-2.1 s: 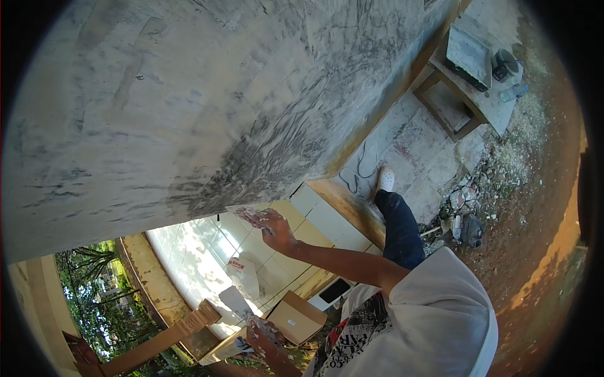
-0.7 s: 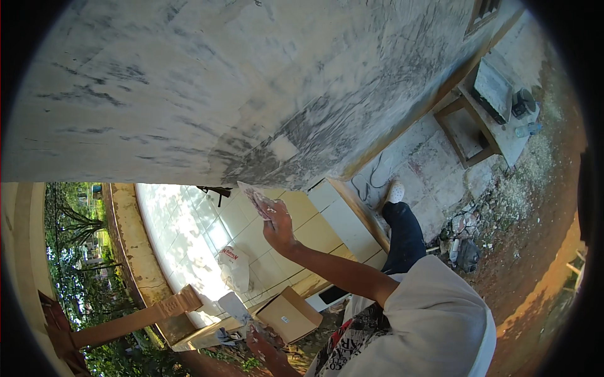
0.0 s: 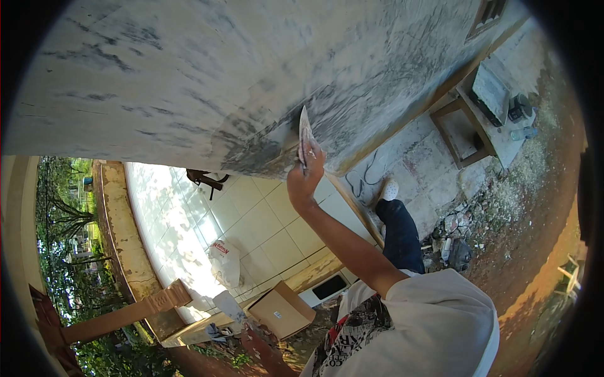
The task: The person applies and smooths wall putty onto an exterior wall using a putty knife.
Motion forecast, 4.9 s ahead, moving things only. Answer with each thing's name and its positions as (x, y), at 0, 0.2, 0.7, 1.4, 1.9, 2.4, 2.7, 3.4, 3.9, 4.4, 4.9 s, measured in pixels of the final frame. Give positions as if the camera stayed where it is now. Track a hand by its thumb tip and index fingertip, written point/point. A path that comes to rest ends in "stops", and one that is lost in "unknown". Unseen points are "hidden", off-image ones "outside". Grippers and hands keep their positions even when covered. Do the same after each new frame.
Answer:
wide red putty-covered scraper: (306, 134) (251, 172) (404, 88) (242, 215) (238, 177) (366, 110) (268, 175) (291, 146) (343, 122) (231, 187) (312, 140)
right hand: (296, 165)/(298, 146) (252, 196)/(247, 181) (388, 102)/(396, 86) (256, 228)/(245, 214) (244, 206)/(236, 188) (347, 137)/(355, 118) (288, 190)/(282, 177) (294, 174)/(292, 155) (333, 149)/(338, 131) (246, 211)/(234, 194) (307, 170)/(309, 153)

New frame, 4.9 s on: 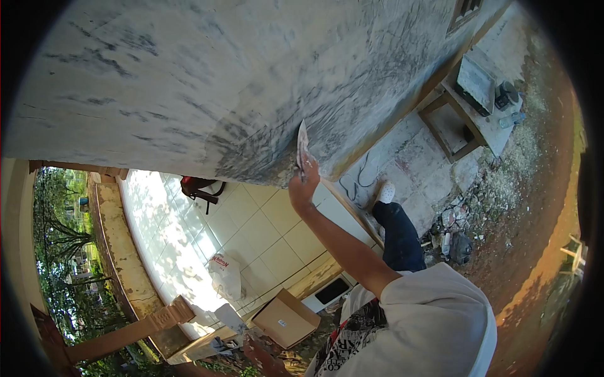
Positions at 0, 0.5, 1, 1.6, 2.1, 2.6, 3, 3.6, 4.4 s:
wide red putty-covered scraper: (302, 144) (305, 141) (307, 208) (392, 208) (403, 204) (416, 202) (432, 210) (433, 205) (422, 200)
narrow metal putty knife: (233, 320) (232, 318) (271, 275) (364, 229) (377, 233) (383, 230) (382, 228) (397, 232) (395, 241)
left hand: (246, 336)/(252, 333) (240, 336)/(244, 332) (274, 297)/(281, 299) (366, 263)/(359, 262) (379, 268)/(364, 261) (376, 267)/(364, 258) (378, 268)/(364, 257) (398, 270)/(379, 263) (393, 279)/(379, 264)
right hand: (299, 174)/(300, 157) (303, 171)/(304, 155) (315, 216)/(308, 212) (406, 213)/(399, 200) (417, 208)/(410, 197) (429, 210)/(419, 190) (447, 215)/(439, 197) (445, 212)/(442, 199) (436, 204)/(432, 192)

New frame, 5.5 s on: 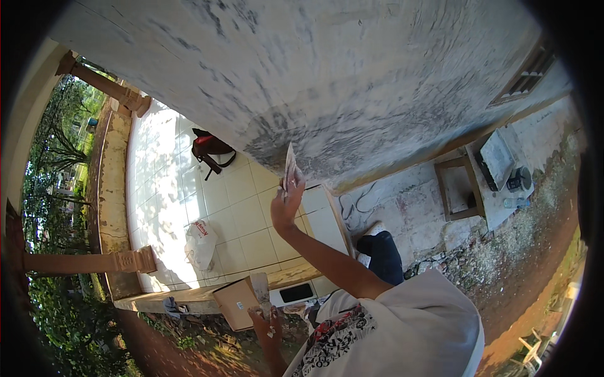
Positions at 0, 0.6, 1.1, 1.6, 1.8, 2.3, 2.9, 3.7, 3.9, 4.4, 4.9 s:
wide red putty-covered scraper: (290, 167) (277, 165) (284, 160) (330, 191) (341, 204) (368, 220) (358, 225) (371, 233) (360, 241) (354, 246) (347, 246)
narrow metal putty knife: (261, 293) (256, 292) (264, 290) (274, 271) (289, 263) (331, 265) (319, 258) (311, 257) (325, 263) (327, 265) (317, 263)
left hand: (272, 310)/(251, 308) (266, 306)/(245, 305) (273, 308)/(252, 306) (280, 293)/(275, 294) (290, 287)/(283, 287) (326, 296)/(319, 289) (322, 293)/(313, 281) (314, 292)/(303, 284) (323, 294)/(310, 285) (324, 301)/(311, 284) (316, 293)/(303, 286)
right hand: (281, 185)/(283, 173) (270, 182)/(275, 168) (294, 183)/(280, 166) (343, 202)/(337, 188) (364, 210)/(354, 201) (384, 230)/(380, 215) (367, 243)/(364, 233) (386, 243)/(382, 234) (382, 245)/(376, 233) (372, 255)/(367, 243) (365, 255)/(358, 239)

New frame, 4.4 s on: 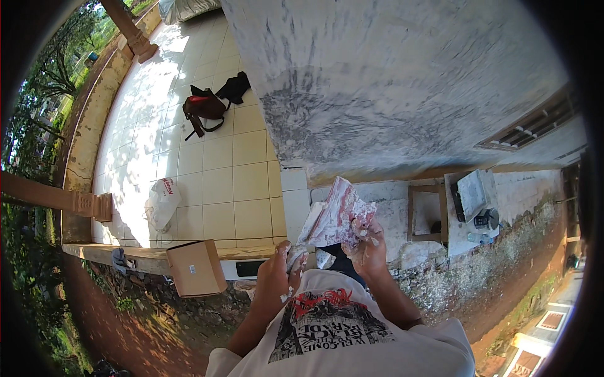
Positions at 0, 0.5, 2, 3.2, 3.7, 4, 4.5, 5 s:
wide red putty-covered scraper: (342, 213) (334, 213) (289, 159) (293, 145) (286, 136) (285, 141) (303, 164) (291, 204)
narrow metal putty knife: (310, 227) (301, 222) (231, 234) (224, 241) (230, 239) (224, 250) (225, 243) (252, 214)
left hand: (299, 265)/(289, 244) (293, 253)/(281, 244) (236, 249)/(222, 252) (230, 259)/(217, 259) (234, 257)/(217, 256) (229, 264)/(223, 267) (232, 258)/(228, 263) (285, 228)/(280, 228)
right hand: (358, 224)/(355, 213) (350, 224)/(345, 209) (297, 172)/(290, 159) (298, 165)/(287, 149) (293, 157)/(279, 143) (294, 164)/(279, 149) (308, 177)/(300, 165) (308, 225)/(293, 218)

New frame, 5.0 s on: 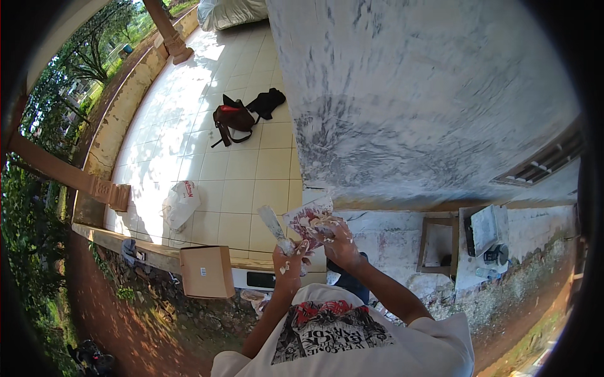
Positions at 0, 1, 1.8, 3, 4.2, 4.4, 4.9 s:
wide red putty-covered scraper: (311, 221) (384, 235) (376, 204) (331, 137) (376, 135) (329, 138) (370, 136)
narrow metal putty knife: (274, 226) (438, 198) (389, 183) (405, 185) (388, 177) (398, 178) (385, 181)
left hand: (304, 243)/(298, 243) (386, 253)/(386, 246) (402, 223)/(380, 214) (353, 157)/(333, 136) (389, 156)/(368, 134) (358, 161)/(329, 140) (384, 156)/(365, 135)
right hand: (326, 243)/(312, 234) (439, 215)/(437, 213) (400, 208)/(391, 198) (403, 181)/(400, 182) (406, 175)/(402, 168) (402, 181)/(398, 178) (401, 182)/(398, 180)

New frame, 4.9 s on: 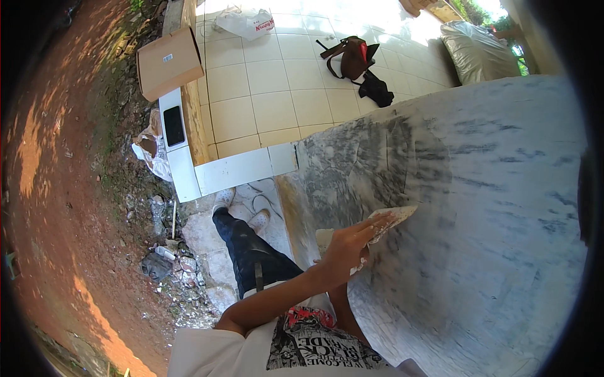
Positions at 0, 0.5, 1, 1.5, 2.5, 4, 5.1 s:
wide red putty-covered scraper: (390, 221) (390, 197) (382, 191) (396, 173) (398, 162) (375, 206) (366, 123)
narrow metal putty knife: (325, 241) (325, 245) (329, 269) (327, 244) (326, 268) (320, 239) (321, 250)
left hand: (364, 242)/(392, 214) (366, 223)/(387, 186) (360, 220)/(380, 190) (378, 211)/(401, 172) (372, 197)/(396, 153) (350, 233)/(371, 207) (345, 157)/(364, 127)

